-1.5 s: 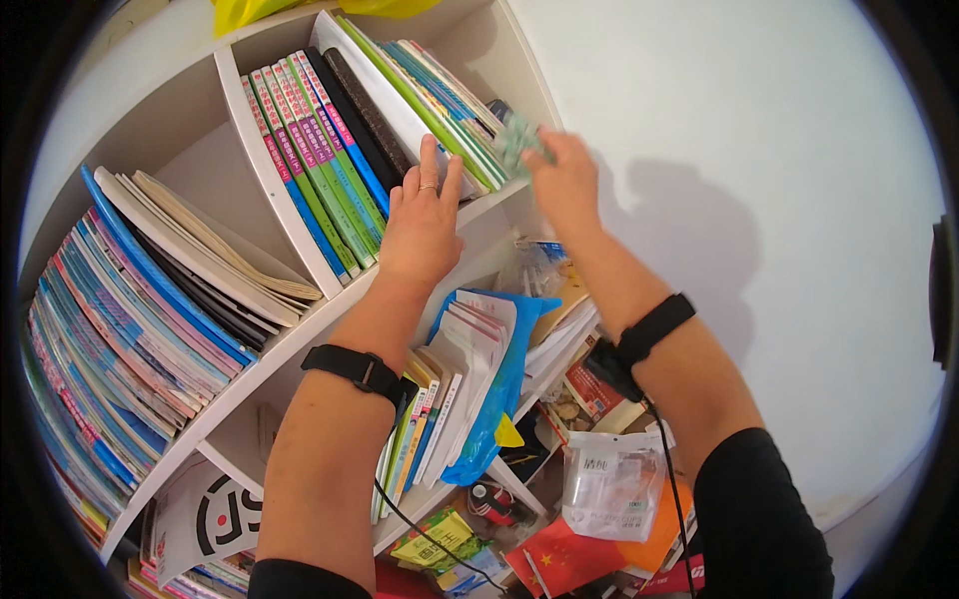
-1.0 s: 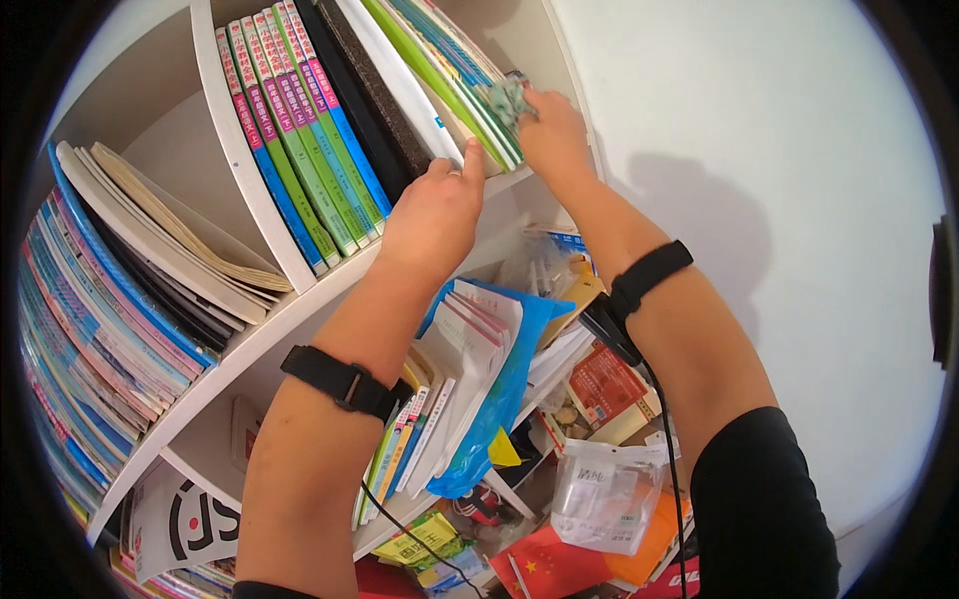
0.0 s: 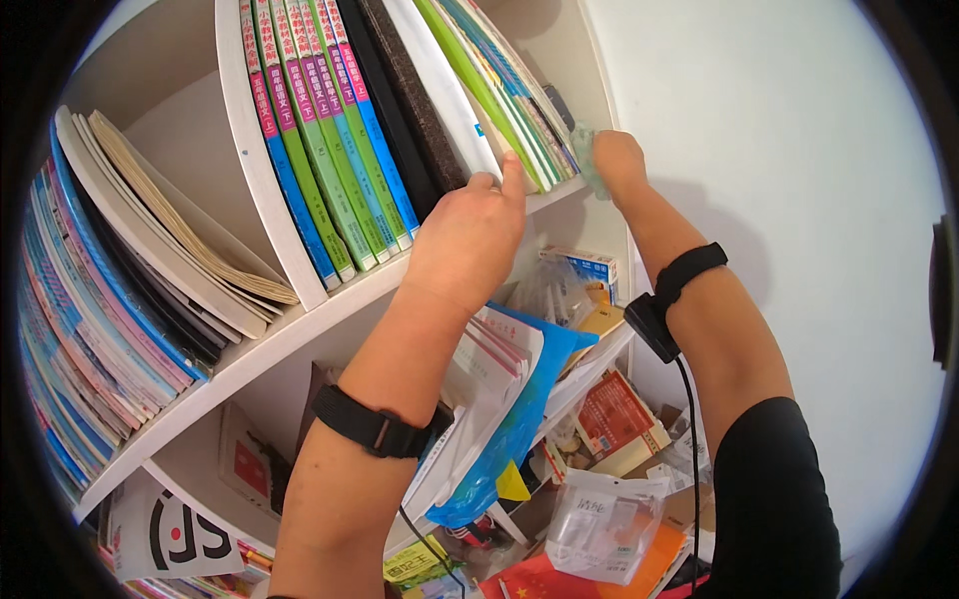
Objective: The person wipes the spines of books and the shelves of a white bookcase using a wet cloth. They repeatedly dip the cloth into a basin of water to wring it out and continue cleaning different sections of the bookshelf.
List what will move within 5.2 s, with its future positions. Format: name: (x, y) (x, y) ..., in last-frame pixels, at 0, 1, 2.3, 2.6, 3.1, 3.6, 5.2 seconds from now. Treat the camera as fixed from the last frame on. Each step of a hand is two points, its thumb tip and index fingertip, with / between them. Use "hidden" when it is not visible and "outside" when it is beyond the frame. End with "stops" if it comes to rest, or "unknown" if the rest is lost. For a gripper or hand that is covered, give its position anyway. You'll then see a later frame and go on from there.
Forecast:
green and pink cloth: (589, 157) (576, 96) (571, 92) (576, 85) (591, 81) hidden (670, 508)
small white and dark blue cardboard box: (559, 109) hidden hidden (550, 82) (564, 80) (565, 78) (644, 473)
left hand: (479, 231)/(505, 163) (504, 224)/(513, 161) (514, 226)/(518, 164) (512, 226)/(516, 164) (518, 221)/(520, 163) (524, 219)/(522, 163) (489, 213)/(504, 174)
right hand: (583, 140)/(586, 139) (560, 102)/(576, 102) (546, 104)/(553, 90) (553, 90)/(579, 86) (568, 85)/(608, 84) (557, 83)/(613, 105) (671, 486)/(695, 462)

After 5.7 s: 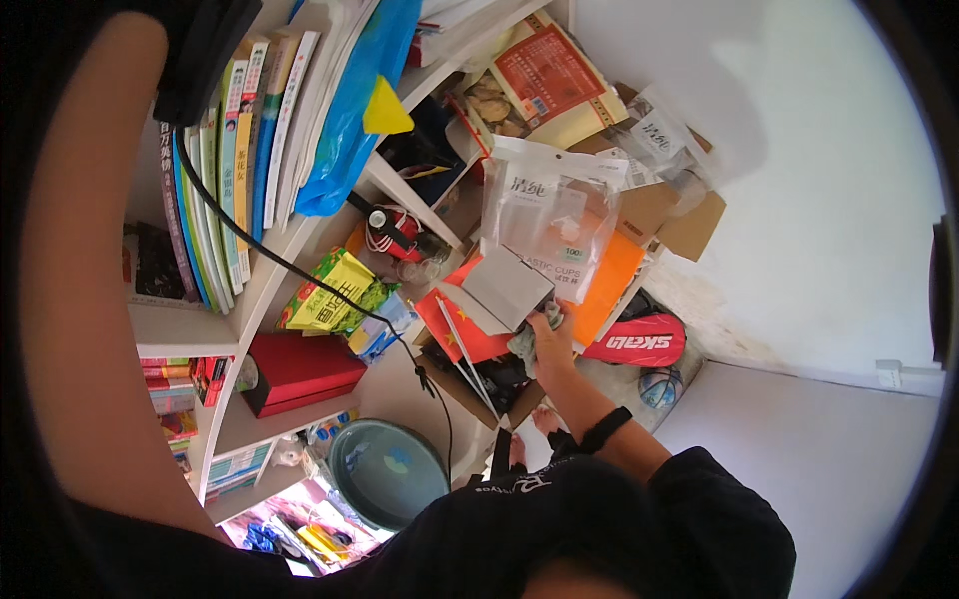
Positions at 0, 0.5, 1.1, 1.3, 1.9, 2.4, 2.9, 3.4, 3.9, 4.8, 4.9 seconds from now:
green and pink cloth: (533, 335) (572, 329) hidden hidden hidden hidden hidden hidden hidden hidden hidden
small white and dark blue cardboard box: (506, 289) (484, 302) stops
right hand: (531, 311)/(550, 297) (558, 303)/(568, 297) unknown

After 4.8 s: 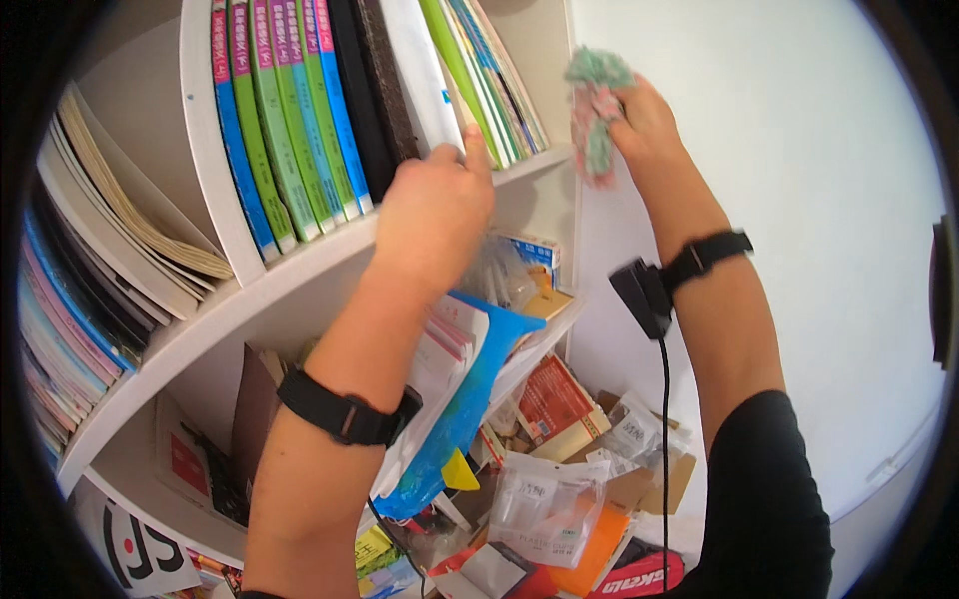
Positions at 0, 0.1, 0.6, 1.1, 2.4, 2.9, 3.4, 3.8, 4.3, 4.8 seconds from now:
green and pink cloth: (596, 108) (570, 63) (552, 125) hidden (578, 254) (627, 360) (642, 527) outside outside outside
left hand: (459, 190)/(467, 143) (454, 203)/(470, 134) (458, 197)/(470, 133) (464, 188)/(478, 127) (449, 183)/(461, 131) (447, 191)/(466, 131) (487, 369)/(491, 312) outside unknown
right hand: (597, 90)/(593, 73) (570, 31)/(565, 25) (547, 115)/(534, 101) (521, 122)/(516, 127) (587, 267)/(583, 252) (632, 370)/(627, 339) (673, 516)/(645, 517) (577, 597)/(535, 591) outside outside

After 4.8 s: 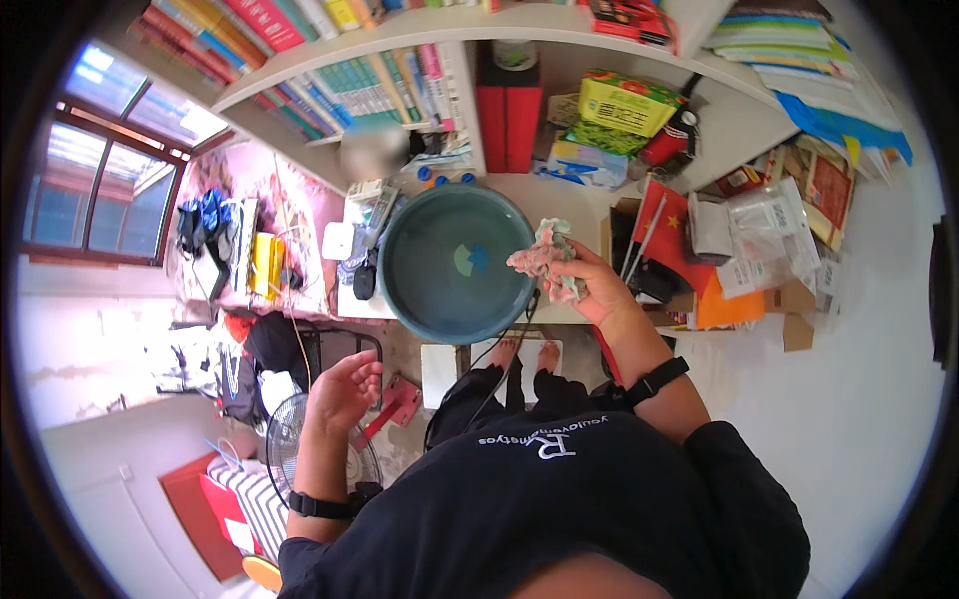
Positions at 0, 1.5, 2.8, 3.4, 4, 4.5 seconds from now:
green and pink cloth: (548, 261) (549, 306) (601, 294) (643, 292) (681, 279) (682, 247)
small white and dark blue cardboard box: (709, 229) (708, 231) (618, 200) (660, 190) (683, 220) (664, 224)
left hand: (354, 355)/(370, 353) (544, 280)/(557, 284) (592, 230)/(615, 249) (624, 216)/(651, 221) (631, 240)/(643, 227) (632, 252)/(644, 245)
right hand: (557, 268)/(547, 238) (714, 241)/(713, 246) (622, 262)/(634, 229) (648, 315)/(657, 278) (654, 335)/(694, 283) (703, 285)/(716, 252)

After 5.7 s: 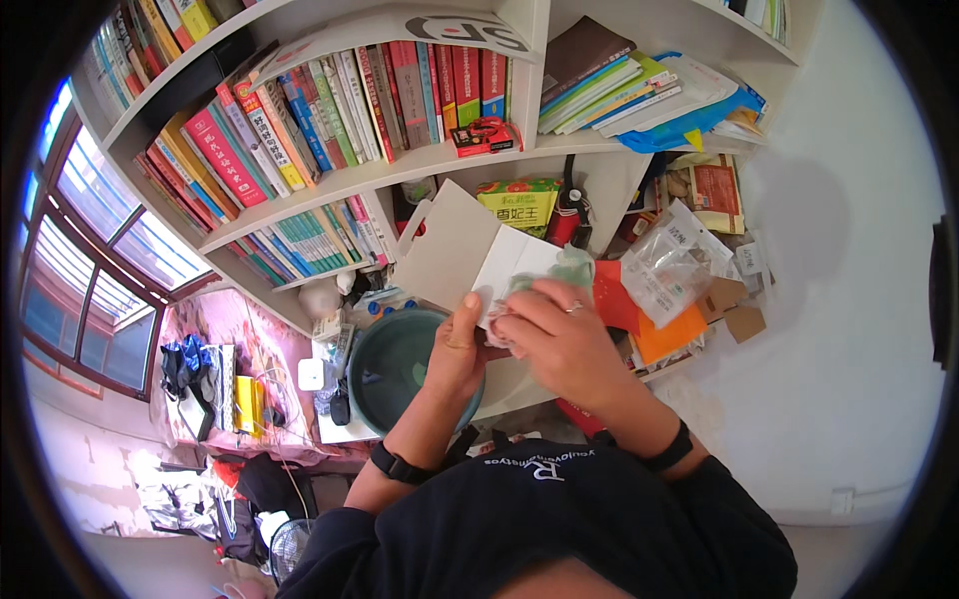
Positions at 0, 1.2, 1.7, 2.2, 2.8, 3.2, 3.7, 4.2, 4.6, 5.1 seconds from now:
green and pink cloth: (542, 292) (541, 292) (615, 276) (518, 322) (592, 318) (596, 320) (618, 319) (617, 329) (618, 320) (587, 344)
small white and dark blue cardboard box: (512, 280) (515, 264) (517, 285) (500, 288) (514, 288) (530, 294) (549, 304) (554, 317) (561, 304) (532, 299)
left hand: (469, 295)/(500, 296) (468, 274)/(515, 272) (455, 280)/(506, 270) (456, 281)/(506, 274) (466, 280)/(478, 263) (466, 285)/(488, 268) (502, 320)/(503, 275) (537, 333)/(515, 273) (532, 333)/(513, 277) (510, 308)/(511, 294)
right hand: (523, 334)/(513, 318) (532, 306)/(534, 282) (631, 259)/(627, 235) (530, 359)/(517, 338) (595, 292)/(590, 269) (572, 300)/(585, 268) (604, 285)/(601, 268) (613, 271)/(601, 269) (608, 285)/(607, 276) (570, 305)/(576, 302)

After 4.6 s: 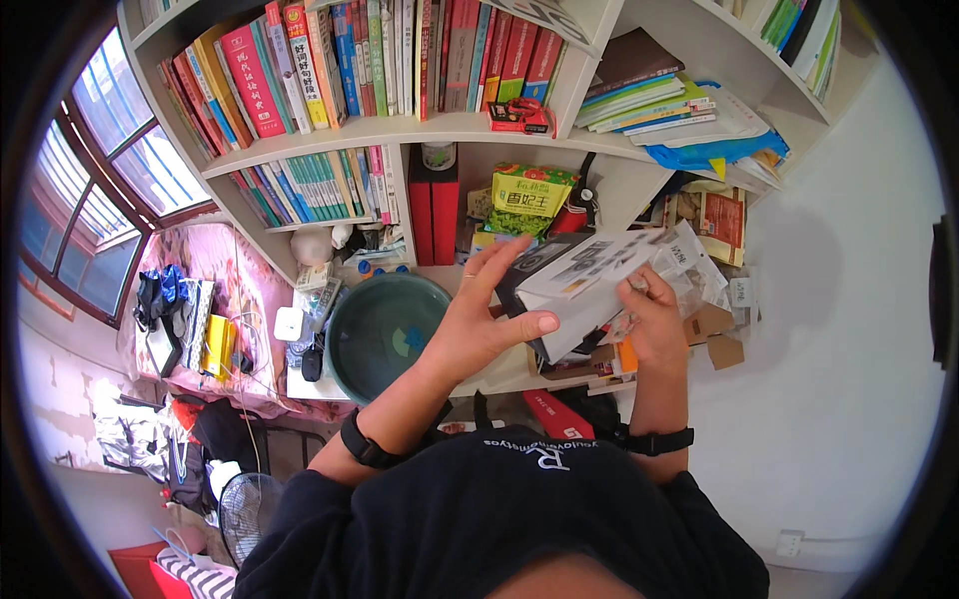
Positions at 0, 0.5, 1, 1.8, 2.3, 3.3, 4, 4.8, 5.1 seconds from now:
green and pink cloth: (622, 319) (591, 336) (591, 345) (575, 355) (572, 359) (597, 356) (606, 317) (601, 344) (602, 345)
small white and dark blue cardboard box: (574, 292) (547, 281) (535, 292) (530, 300) (528, 305) (554, 322) (521, 284) (506, 273) (506, 272)
left hand: (547, 313)/(535, 255) (526, 286)/(527, 273) (500, 249)/(510, 249) (509, 259)/(521, 267) (508, 258)/(512, 262) (538, 319)/(536, 266) (489, 275)/(476, 229) (459, 275)/(467, 227) (463, 278)/(468, 225)
right hand: (618, 283)/(619, 275) (583, 294)/(588, 293) (573, 317)/(581, 312) (568, 302)/(578, 325) (561, 312)/(574, 333) (604, 298)/(595, 298) (625, 353)/(620, 345) (596, 434)/(625, 397) (598, 433)/(628, 396)

